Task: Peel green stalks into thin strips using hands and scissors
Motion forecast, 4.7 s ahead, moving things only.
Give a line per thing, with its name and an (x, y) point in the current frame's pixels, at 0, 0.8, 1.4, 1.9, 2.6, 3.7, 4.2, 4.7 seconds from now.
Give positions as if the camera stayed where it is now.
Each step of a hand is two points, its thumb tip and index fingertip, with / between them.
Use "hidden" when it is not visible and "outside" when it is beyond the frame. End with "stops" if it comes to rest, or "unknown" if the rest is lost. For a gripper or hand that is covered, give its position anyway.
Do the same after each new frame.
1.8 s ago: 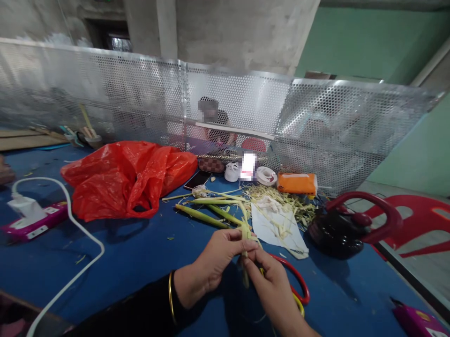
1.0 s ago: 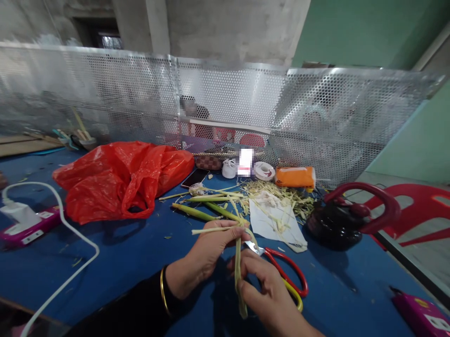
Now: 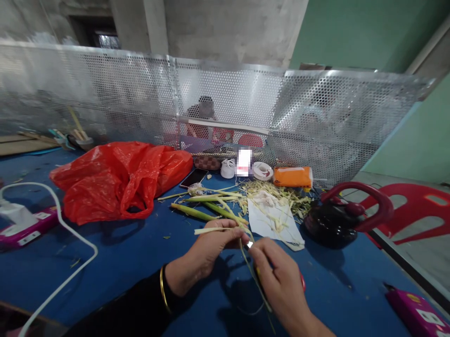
pale green split stalk: (239, 234) (244, 233) (252, 244) (253, 248) (245, 263) (256, 257) (255, 256) (253, 249)
left hand: (251, 231)/(248, 234) (253, 236)/(249, 238) (260, 248)/(255, 250) (258, 254)/(255, 256) (252, 285)/(251, 290) (265, 275)/(257, 291) (259, 253)/(261, 265) (258, 248)/(261, 259)
right hand: (251, 248)/(250, 259) (260, 241)/(262, 251) (259, 235)/(258, 244) (257, 236)/(264, 251) (247, 263)/(248, 266) (250, 243)/(256, 252) (266, 232)/(264, 241) (255, 236)/(261, 254)

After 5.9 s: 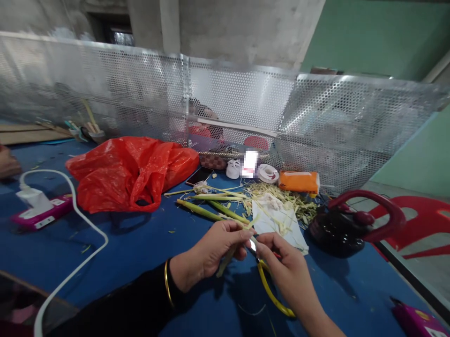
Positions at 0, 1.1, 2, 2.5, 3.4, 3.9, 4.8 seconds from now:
pale green split stalk: (246, 232) (260, 248) (251, 237) (249, 238) (256, 250) (255, 255) (260, 256)
left hand: (256, 229)/(251, 238) (265, 251)/(259, 261) (259, 233)/(262, 239) (259, 233)/(258, 237) (262, 256)/(258, 267) (261, 264)/(255, 282) (267, 268)/(263, 284)
right hand: (257, 243)/(256, 250) (265, 238)/(268, 249) (252, 249)/(249, 260) (264, 244)/(264, 252) (260, 243)/(256, 245) (251, 249)/(254, 251) (260, 241)/(259, 249)

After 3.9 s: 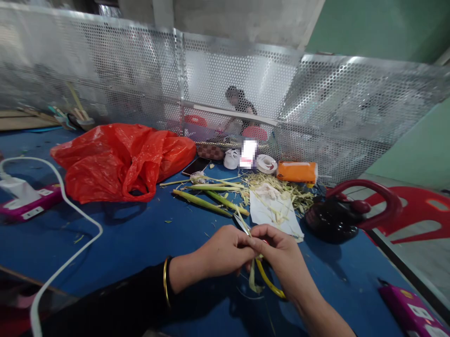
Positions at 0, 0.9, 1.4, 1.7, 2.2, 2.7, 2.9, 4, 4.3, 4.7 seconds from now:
pale green split stalk: (251, 243) (256, 244) (250, 237) (252, 232) (250, 226) (252, 227) (252, 224) (247, 225) (249, 229) (252, 231)
left hand: (257, 252)/(251, 269) (263, 256)/(258, 271) (257, 226)/(253, 242) (258, 227)/(258, 238) (254, 219)/(256, 226) (256, 232)/(256, 230) (257, 229)/(252, 228) (256, 228)/(248, 227) (256, 227)/(257, 228) (259, 232)/(256, 236)
right hand: (247, 237)/(250, 239) (256, 230)/(255, 237) (258, 228)/(255, 237) (271, 227)/(264, 227) (255, 234)/(250, 233) (259, 231)/(257, 242) (258, 231)/(255, 242) stops

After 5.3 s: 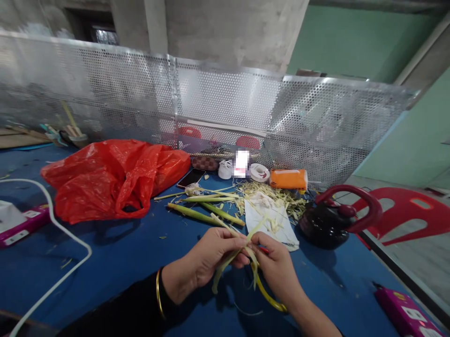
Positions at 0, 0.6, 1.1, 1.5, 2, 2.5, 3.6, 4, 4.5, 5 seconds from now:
pale green split stalk: (247, 242) (246, 242) (247, 244) (245, 239) (239, 233) (241, 238) (240, 227) (247, 235) (250, 234) (261, 225)
left hand: (252, 240)/(249, 246) (252, 238)/(249, 245) (250, 251)/(251, 248) (248, 234)/(250, 242) (245, 228)/(245, 235) (248, 241)/(247, 239) (241, 226)/(246, 224) (252, 245)/(254, 231) (253, 247)/(257, 240) (223, 211)/(232, 206)
right hand: (249, 243)/(251, 255) (251, 238)/(246, 240) (253, 237)/(251, 243) (259, 231)/(252, 230) (253, 234)/(249, 238) (255, 241)/(251, 236) (264, 235)/(260, 230) (249, 239)/(246, 243) (253, 236)/(249, 239) (268, 230)/(264, 232)

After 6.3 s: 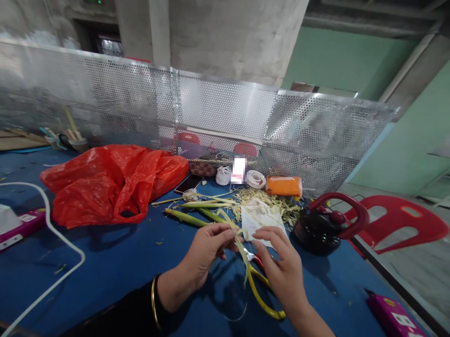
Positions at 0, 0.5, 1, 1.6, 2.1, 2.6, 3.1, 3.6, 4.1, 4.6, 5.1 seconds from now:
pale green split stalk: (237, 238) (235, 238) (233, 239) (242, 255) (240, 255) (233, 245) (233, 242) (239, 250) (234, 245) (233, 248) (242, 252)
left hand: (239, 232)/(238, 236) (239, 233)/(238, 228) (238, 233)/(237, 230) (260, 280)/(257, 292) (245, 248)/(247, 251) (241, 239)/(243, 236) (247, 247)/(246, 245) (247, 245)/(247, 244) (246, 241)/(241, 238) (243, 242)/(240, 239) (250, 255)/(242, 254)
right hand: (256, 242)/(253, 245) (241, 252)/(244, 269) (237, 254)/(243, 272) (241, 251)/(241, 257) (249, 260)/(239, 258) (243, 266)/(229, 257) (228, 268)/(220, 266) (249, 244)/(249, 249) (243, 245)/(244, 252) (244, 258)/(232, 258) (248, 249)/(251, 261)

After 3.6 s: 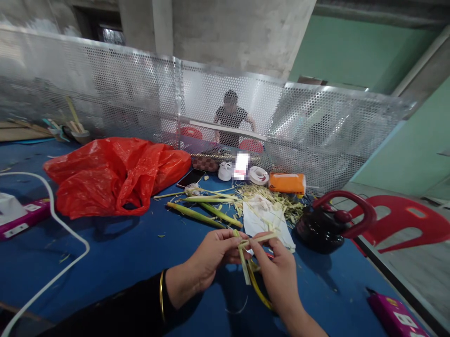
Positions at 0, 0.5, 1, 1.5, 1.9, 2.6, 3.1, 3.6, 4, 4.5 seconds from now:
pale green split stalk: (240, 245) (235, 240) (235, 243) (244, 247) (247, 248) (246, 249) (241, 239) stops
left hand: (249, 240)/(249, 239) (248, 236)/(243, 233) (245, 237)/(242, 234) (252, 250)/(243, 249) (251, 251)/(244, 250) (248, 251)/(249, 255) (244, 240)/(243, 246) (244, 240)/(242, 240) (247, 243)/(241, 242) (245, 240)/(239, 238)
right hand: (252, 240)/(251, 244) (245, 240)/(246, 247) (245, 253)/(234, 252) (250, 244)/(253, 257) (252, 239)/(255, 252) (249, 239)/(248, 250) (253, 242)/(247, 241) (263, 244)/(254, 242) (262, 237)/(257, 239) (255, 235)/(249, 237)

